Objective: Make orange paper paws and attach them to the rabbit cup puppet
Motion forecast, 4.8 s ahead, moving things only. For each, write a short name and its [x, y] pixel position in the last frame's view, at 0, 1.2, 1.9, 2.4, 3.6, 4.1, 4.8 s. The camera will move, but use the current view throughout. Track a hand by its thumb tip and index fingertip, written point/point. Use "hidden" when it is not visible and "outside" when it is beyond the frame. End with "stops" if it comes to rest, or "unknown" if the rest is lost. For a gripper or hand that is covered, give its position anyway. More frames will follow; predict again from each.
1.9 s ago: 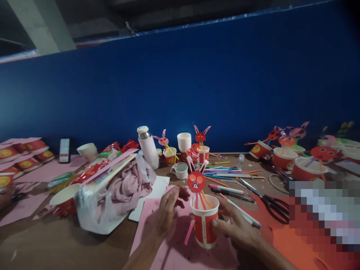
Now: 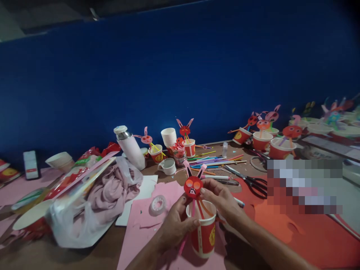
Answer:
red paper cup rabbit puppet with straws: [201, 220] [205, 225] [206, 226] stops
left hand: [201, 222]/[201, 188] [195, 189]/[195, 183] [198, 190]/[200, 191] [198, 190]/[201, 191] [194, 190]/[196, 186] stops
right hand: [200, 189]/[197, 186] [199, 190]/[200, 193] [199, 191]/[201, 195] [199, 191]/[203, 196] stops

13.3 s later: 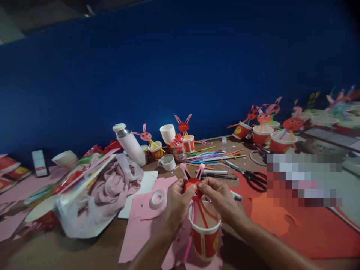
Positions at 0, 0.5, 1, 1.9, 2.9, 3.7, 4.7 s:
red paper cup rabbit puppet with straws: [204, 221] [205, 221] [204, 221] [204, 220] [203, 216] [192, 199] [193, 196]
left hand: [195, 185]/[195, 184] [196, 186]/[195, 185] [195, 185]/[195, 184] [193, 182]/[195, 180] [187, 184]/[187, 189] [177, 178]/[178, 181] [177, 179]/[182, 178]
right hand: [198, 184]/[203, 193] [197, 183]/[202, 194] [197, 183]/[200, 193] [198, 182]/[202, 189] [204, 176]/[203, 184] [195, 205]/[191, 170] [194, 203]/[194, 167]

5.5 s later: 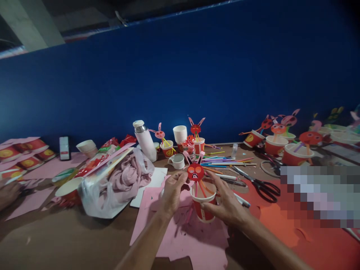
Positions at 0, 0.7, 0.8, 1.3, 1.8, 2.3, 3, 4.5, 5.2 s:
red paper cup rabbit puppet with straws: [203, 197] [206, 191] [206, 190] [200, 189] [194, 187] [197, 189] [197, 189] [199, 190] [199, 194]
left hand: [188, 173]/[189, 178] [205, 193]/[197, 169] [209, 199]/[203, 171] [202, 193]/[203, 175] [192, 189]/[194, 172] [194, 191]/[196, 172] [194, 191]/[197, 172] [199, 193]/[200, 173] [179, 172]/[186, 168]
right hand: [204, 202]/[205, 169] [205, 196]/[211, 166] [205, 196]/[210, 166] [205, 199]/[207, 167] [207, 190]/[205, 193] [211, 193]/[209, 194] [212, 191]/[210, 195] [205, 196]/[207, 169] [209, 204]/[207, 177]

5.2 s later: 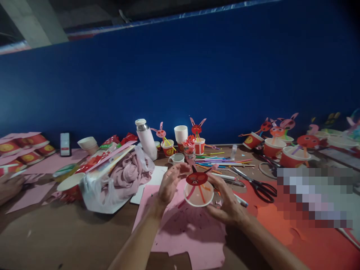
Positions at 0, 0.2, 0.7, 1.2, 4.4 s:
red paper cup rabbit puppet with straws: [199, 192] [199, 191] [203, 181] [200, 185] [199, 190]
left hand: [180, 170]/[186, 166] [184, 172]/[188, 170] [191, 179]/[192, 174] [205, 187]/[205, 179] [199, 192]/[200, 189]
right hand: [208, 201]/[207, 176] [208, 202]/[206, 176] [209, 189]/[210, 169] [205, 192]/[210, 167] [203, 200]/[202, 178]

